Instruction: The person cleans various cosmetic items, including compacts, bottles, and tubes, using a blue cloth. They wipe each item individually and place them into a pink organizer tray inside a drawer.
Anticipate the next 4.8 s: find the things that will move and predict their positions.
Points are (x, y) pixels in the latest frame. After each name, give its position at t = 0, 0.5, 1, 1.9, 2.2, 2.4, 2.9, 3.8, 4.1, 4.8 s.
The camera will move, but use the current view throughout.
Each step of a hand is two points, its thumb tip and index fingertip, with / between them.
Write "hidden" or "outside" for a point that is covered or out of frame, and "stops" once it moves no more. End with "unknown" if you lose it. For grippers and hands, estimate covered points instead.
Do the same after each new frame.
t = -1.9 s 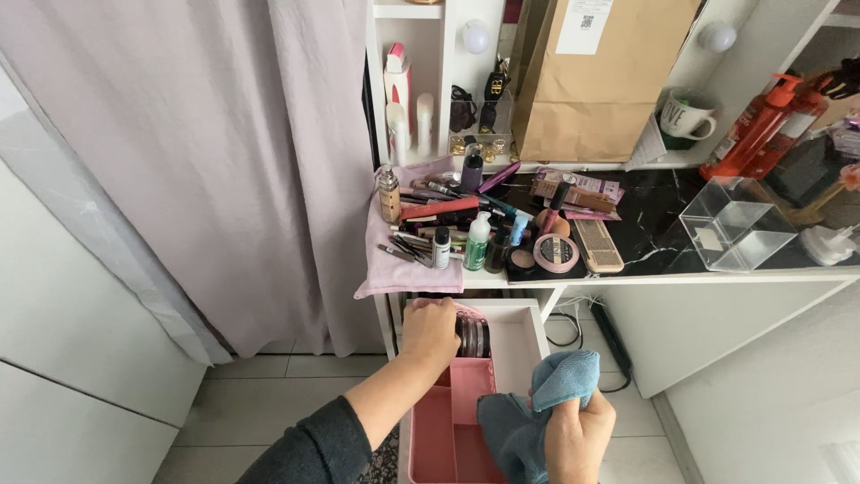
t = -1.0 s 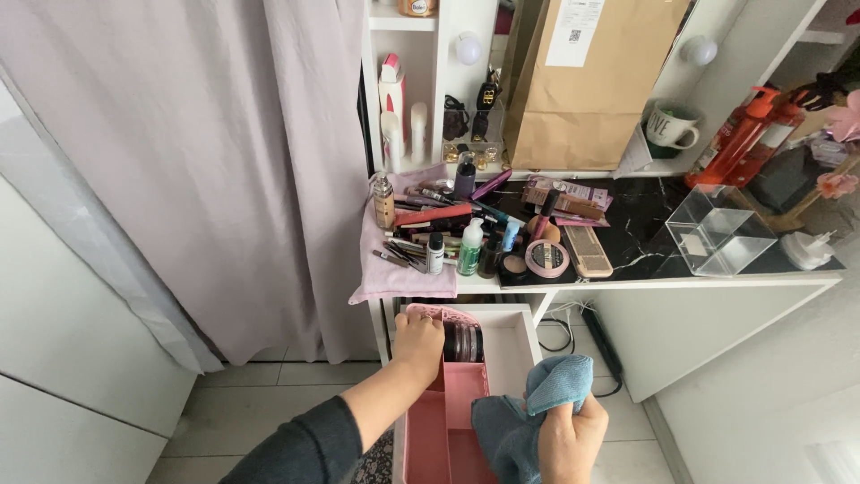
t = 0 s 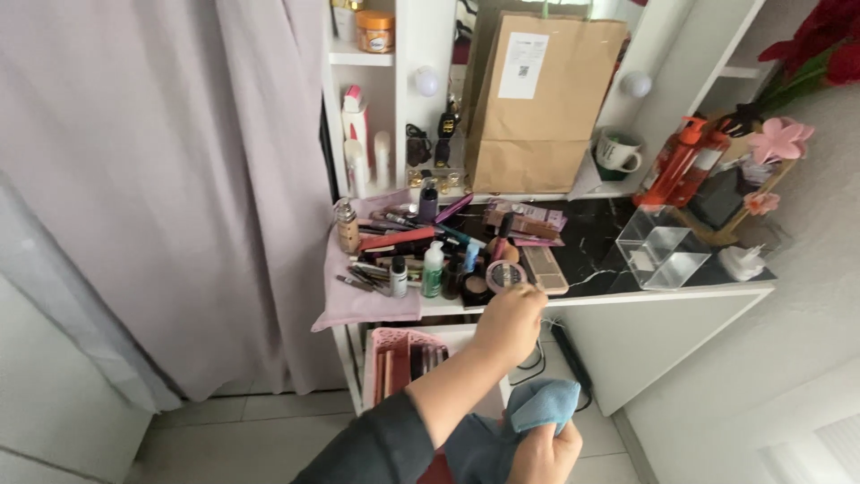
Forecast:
blue cloth: (517, 423) (548, 425) (544, 430) (476, 408) (496, 396) (471, 409) (495, 388) (488, 426) stops
clear nude eyeshadow palette: (546, 269) (551, 267) (580, 277) (472, 367) (480, 377) (477, 361) (469, 422) (397, 377) (399, 365) (407, 368)
left hand: (538, 312)/(540, 304) (555, 305)/(558, 290) (596, 294)/(595, 285) (446, 349)/(490, 363) (457, 361)/(487, 362) (449, 352)/(475, 352) (470, 378)/(484, 389) (406, 361)/(391, 374) (402, 355)/(391, 355) (411, 357)/(403, 351)
right hand: (550, 398)/(527, 397) (575, 409)/(549, 405) (584, 413)/(554, 409) (470, 406)/(499, 369) (496, 389)/(496, 377) (461, 404)/(501, 349) (505, 385)/(513, 351) (525, 369)/(524, 363) (523, 370)/(523, 363) (512, 378)/(513, 370)

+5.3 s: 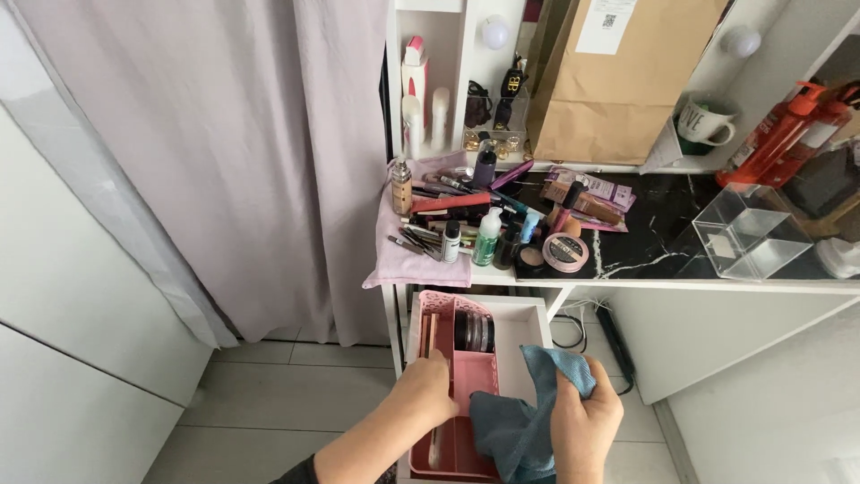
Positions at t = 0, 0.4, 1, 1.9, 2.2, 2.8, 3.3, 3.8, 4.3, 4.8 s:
blue cloth: (528, 417) (531, 418) (529, 417) (579, 422) (547, 411) (547, 411) (548, 414) (542, 415) (509, 441) (480, 433)
clear nude eyeshadow palette: (435, 423) (439, 424) (441, 424) (431, 424) (438, 375) (448, 326) (443, 342) (441, 333) (431, 315) (404, 305)
left hand: (450, 408)/(433, 371) (451, 410)/(427, 358) (448, 409)/(430, 349) (439, 406)/(437, 367) (439, 370)/(432, 343) (448, 321)/(434, 298) (442, 347)/(437, 297) (438, 353)/(436, 316) (427, 332)/(424, 289) (401, 322)/(398, 279)
right hand: (566, 367)/(568, 358) (567, 366)/(568, 357) (570, 368)/(572, 358) (644, 381)/(651, 367) (578, 372)/(580, 348) (572, 380)/(572, 353) (576, 376)/(573, 356) (559, 381)/(560, 351) (471, 394)/(461, 366) (428, 347)/(448, 352)

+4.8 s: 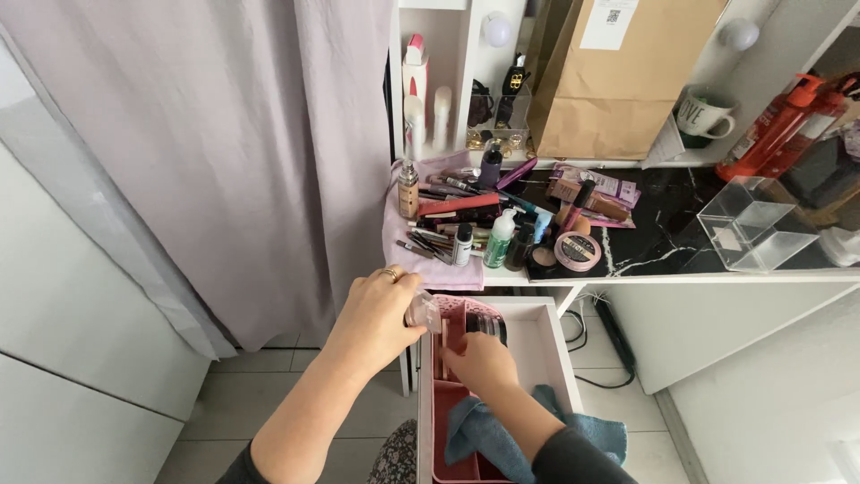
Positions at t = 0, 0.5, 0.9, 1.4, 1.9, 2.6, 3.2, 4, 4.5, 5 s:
clear nude eyeshadow palette: (423, 312) (424, 309) (421, 309) (419, 307) (427, 309) (439, 310) (447, 310) (447, 315) (440, 319) (438, 322)
pair of slim rose-gold palettes: (442, 350) (439, 349) (441, 345) (442, 340) (472, 337) (505, 336) (467, 320) (459, 319) (454, 322) (452, 326)
left hand: (421, 330)/(416, 286) (419, 324)/(414, 281) (418, 324)/(413, 280) (416, 321)/(411, 280) (426, 324)/(422, 283) (436, 342)/(439, 309) (437, 333)/(440, 308) (439, 341)/(436, 290) (443, 347)/(427, 289) (439, 352)/(435, 334)
right hand: (443, 351)/(462, 355) (436, 357)/(458, 353) (436, 349)/(457, 354) (435, 350)/(461, 346) (478, 336)/(490, 339) (508, 333)/(519, 336) (452, 326)/(474, 330) (447, 340)/(467, 336) (455, 347)/(467, 335) (452, 351)/(465, 324)

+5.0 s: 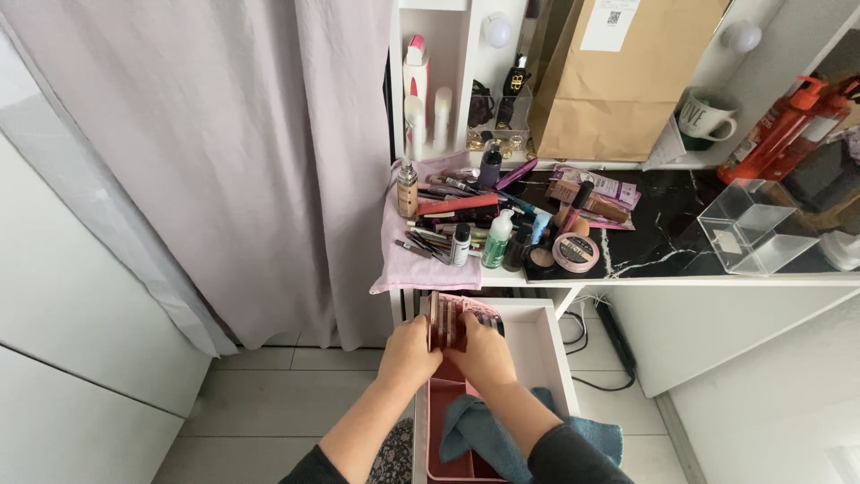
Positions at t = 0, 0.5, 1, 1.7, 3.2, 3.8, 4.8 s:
clear nude eyeshadow palette: (434, 320) (434, 323) (434, 312) (433, 324) (429, 345) (440, 343) (498, 335)
left hand: (435, 350)/(431, 332) (432, 350)/(431, 337) (435, 333)/(428, 323) (437, 347)/(430, 334) (433, 388)/(425, 333) (423, 364)/(426, 344) (479, 445)/(494, 402)
right hand: (448, 349)/(462, 323) (475, 364)/(483, 348) (481, 372)/(489, 358) (481, 402)/(491, 388) (423, 367)/(443, 373) (436, 357)/(446, 360) (535, 326)/(531, 325)

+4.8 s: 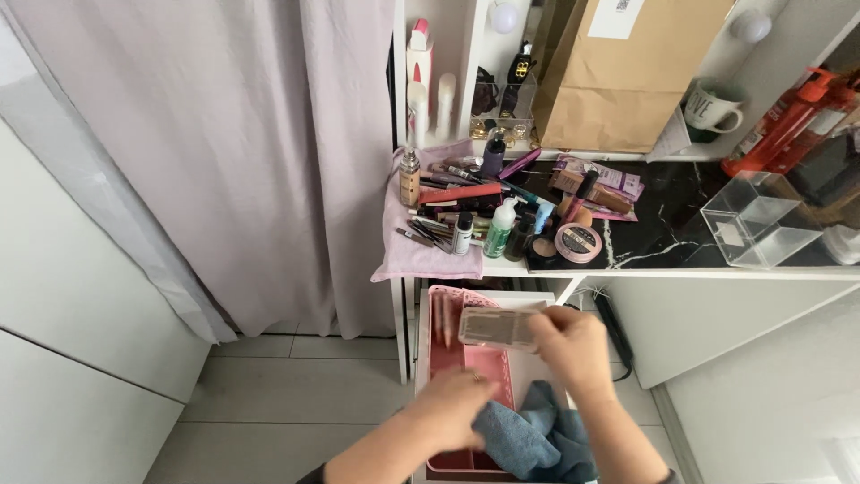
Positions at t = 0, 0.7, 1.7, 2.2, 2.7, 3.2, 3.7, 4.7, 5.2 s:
blue cloth: (529, 434) (417, 349) (414, 390) (417, 393) (353, 360) (344, 357) stops
clear nude eyeshadow palette: (500, 327) (558, 341) (550, 338) (541, 336) (484, 398) (440, 401) (434, 414) (434, 434) (434, 434)
left hand: (479, 436)/(494, 394) (388, 286)/(425, 294) (392, 330)/(411, 332) (394, 339)/(415, 351) (297, 315)/(326, 305) (292, 317)/(320, 308) (296, 313)/(321, 308) (302, 308)/(331, 301) (300, 313)/(328, 305)
right hand: (537, 319)/(533, 317) (588, 381)/(566, 355) (563, 361)/(571, 354) (555, 350)/(560, 340) (498, 406)/(505, 401) (434, 428)/(458, 418) (422, 438)/(447, 428) (439, 315)/(453, 316) (440, 316)/(457, 316)

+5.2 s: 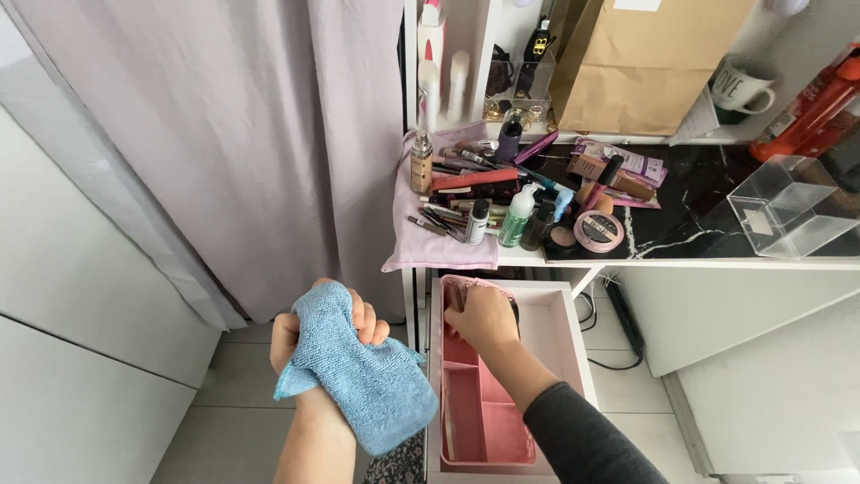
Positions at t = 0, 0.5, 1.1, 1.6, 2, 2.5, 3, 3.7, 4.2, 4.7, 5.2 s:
blue cloth: (356, 368) (353, 372) (354, 379) (353, 379) (354, 376) (360, 368) (510, 353) (551, 381) (524, 368) (560, 384) (567, 378)
pair of slim rose-gold palettes: (454, 307) (481, 381) (469, 414) (468, 436) (469, 450) (472, 454) (472, 454) hidden hidden hidden hidden
left hand: (307, 313)/(337, 305) (305, 313)/(333, 312) (304, 321)/(333, 315) (303, 319)/(334, 312) (305, 317)/(336, 313) (312, 306)/(346, 313) (467, 286)/(486, 278) (526, 335)/(534, 343) (542, 362)/(529, 325) (561, 367)/(539, 348) (560, 374)/(557, 348)
right hand: (452, 310)/(469, 310) (485, 377)/(504, 378) (467, 416)/(482, 395) (471, 412)/(463, 398) (472, 426)/(461, 422) (495, 396)/(473, 375) (527, 370)/(527, 337) (571, 357)/(575, 337) (564, 353)/(559, 355) (614, 350)/(610, 351) (581, 361)/(572, 352)

